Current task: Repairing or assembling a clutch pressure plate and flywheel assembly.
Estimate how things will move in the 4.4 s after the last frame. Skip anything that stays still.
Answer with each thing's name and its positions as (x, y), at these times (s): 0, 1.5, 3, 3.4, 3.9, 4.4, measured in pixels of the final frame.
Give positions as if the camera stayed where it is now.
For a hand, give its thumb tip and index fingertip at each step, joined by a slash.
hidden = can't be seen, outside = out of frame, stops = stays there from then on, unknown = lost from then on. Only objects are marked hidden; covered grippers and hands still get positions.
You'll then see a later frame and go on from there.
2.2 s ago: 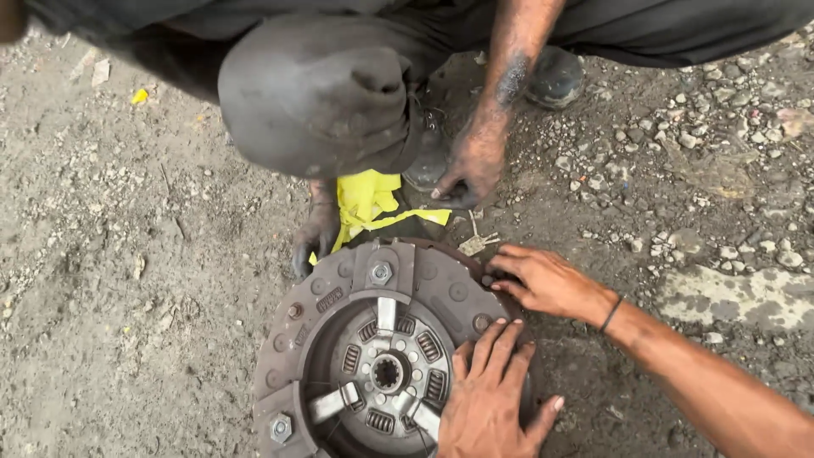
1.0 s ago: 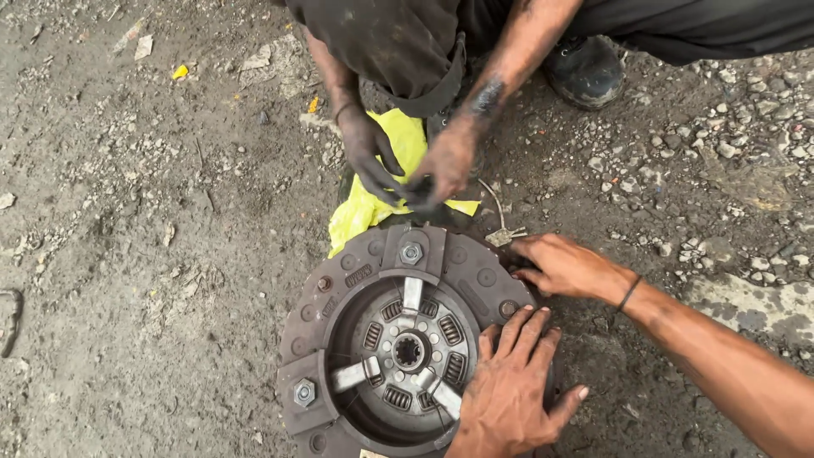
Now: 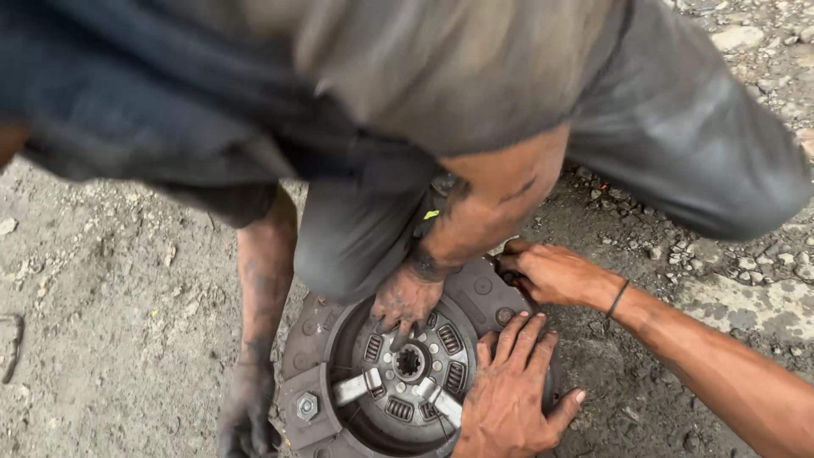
left hand: (581, 397)/(547, 333) (585, 395)/(553, 330) outside/(404, 453) outside/(399, 456) outside outside/(370, 451)
right hand: (521, 285)/(499, 265) (524, 279)/(519, 264) (561, 200)/(550, 188) (549, 213)/(533, 209) (550, 218)/(538, 210) (546, 247)/(535, 227)

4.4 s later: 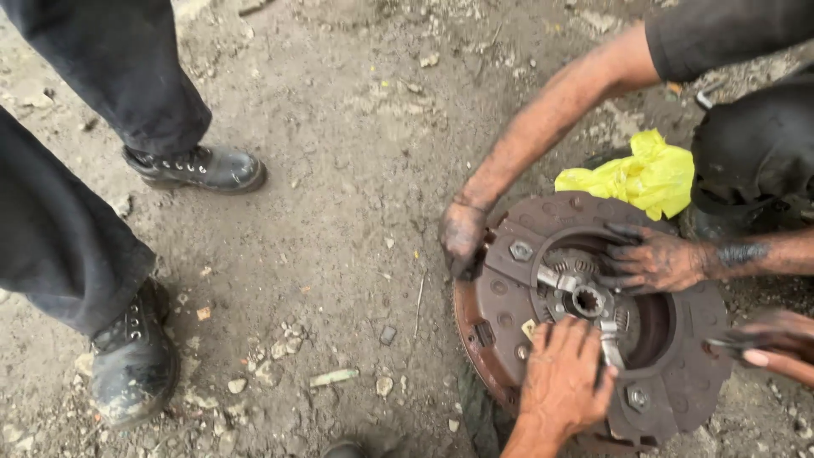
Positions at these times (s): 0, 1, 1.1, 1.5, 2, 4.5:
left hand: (613, 371)/(589, 328) (598, 365)/(570, 323) (599, 363)/(572, 323) (597, 364)/(568, 323) (596, 375)/(565, 323) (555, 320)/(549, 317)
right hand: (745, 352)/(740, 334) (483, 233)/(495, 228) (485, 239)/(492, 232) (485, 240)/(492, 233) (488, 245)/(496, 231) (534, 230)/(540, 217)

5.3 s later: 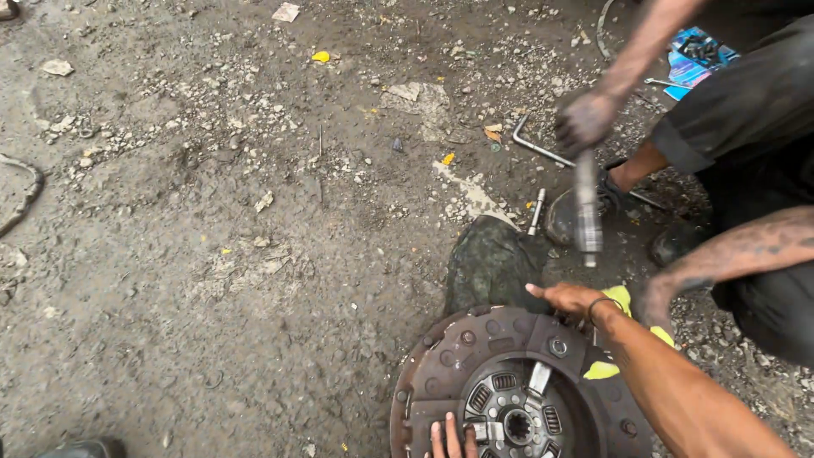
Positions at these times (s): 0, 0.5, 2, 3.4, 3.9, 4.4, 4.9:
left hand: (472, 432)/(467, 427) (506, 448)/(469, 422) outside outside outside outside outside
right hand: (524, 298)/(541, 308) (515, 298)/(526, 291) (392, 373)/(391, 363) (396, 369)/(393, 359) (389, 363)/(389, 357) (385, 366)/(387, 361) (385, 402)/(398, 383)

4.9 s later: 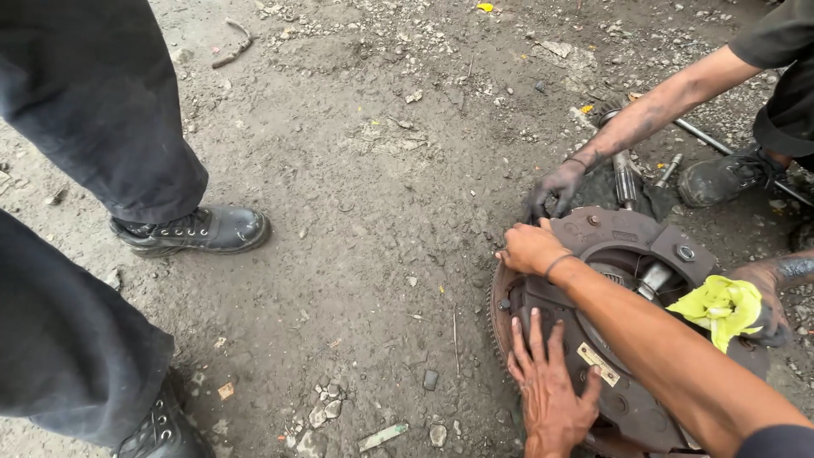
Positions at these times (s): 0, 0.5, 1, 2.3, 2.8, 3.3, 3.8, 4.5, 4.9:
left hand: (595, 369)/(554, 320) (561, 334)/(518, 310) (519, 315)/(507, 305) (518, 320)/(519, 300) (514, 314)/(512, 306) (510, 316)/(503, 302) (508, 313)/(508, 302) (506, 308)/(501, 299) (510, 319)/(514, 294)
right hand: (502, 256)/(514, 251) (503, 260)/(514, 251) (523, 254)/(531, 237) (551, 294)/(561, 264) (552, 295)/(560, 265) (553, 294)/(562, 265) (598, 227)/(645, 205) (654, 266)/(675, 243) (685, 269)/(718, 267)

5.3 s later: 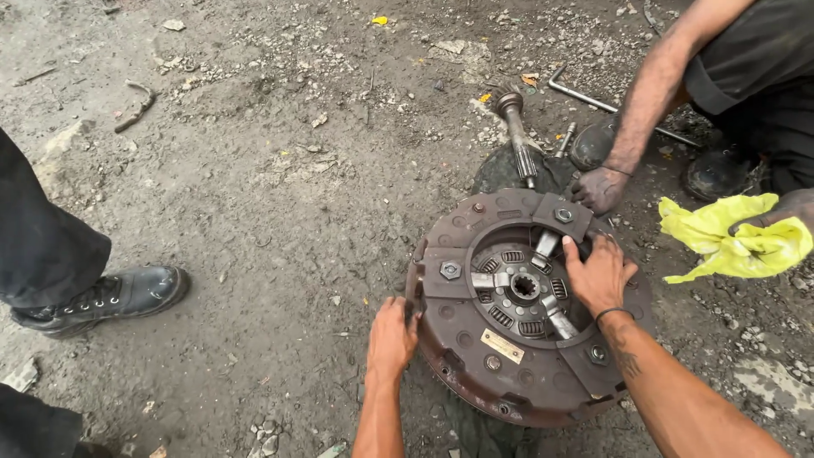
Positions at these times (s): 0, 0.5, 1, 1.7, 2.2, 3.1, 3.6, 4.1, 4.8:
left hand: (415, 316)/(407, 307) (416, 316)/(404, 303) (413, 316)/(415, 296) (410, 316)/(406, 299) (409, 318)/(405, 302) (413, 315)/(410, 305) (427, 281)/(415, 275) (416, 283)/(417, 270) (349, 283)/(348, 256)
right hand: (567, 241)/(593, 237) (564, 245)/(591, 239) (535, 230)/(561, 204) (502, 181)/(519, 193) (540, 200)/(549, 206) (547, 201)/(553, 208) (543, 197)/(562, 200) (655, 342)/(651, 305) (730, 94)/(697, 119)

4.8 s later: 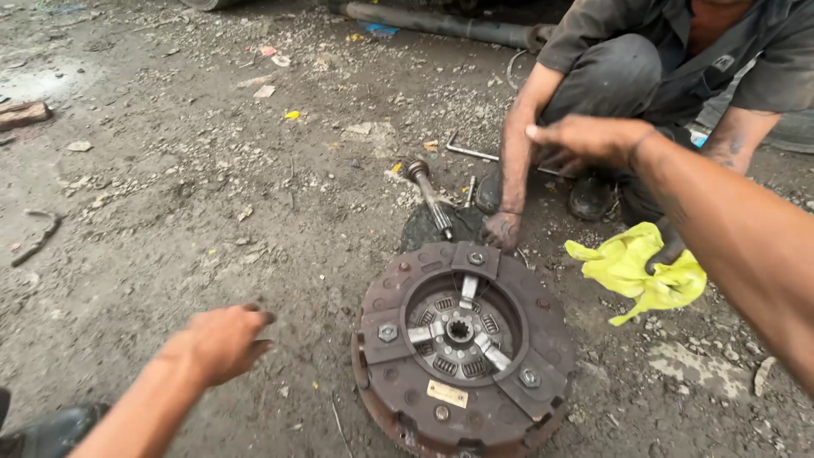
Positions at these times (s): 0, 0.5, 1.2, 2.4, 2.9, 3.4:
silver metal socket: hidden hidden hidden (612, 130) (568, 166) (540, 189)
left hand: (271, 346)/(271, 323) (290, 444)/(293, 391) (425, 322)/(402, 289) stops
right hand: (530, 131)/(527, 149) (512, 173)/(526, 187) (475, 187)/(470, 189) (509, 107)/(558, 61) (516, 175)/(536, 160) (532, 155)/(558, 154)

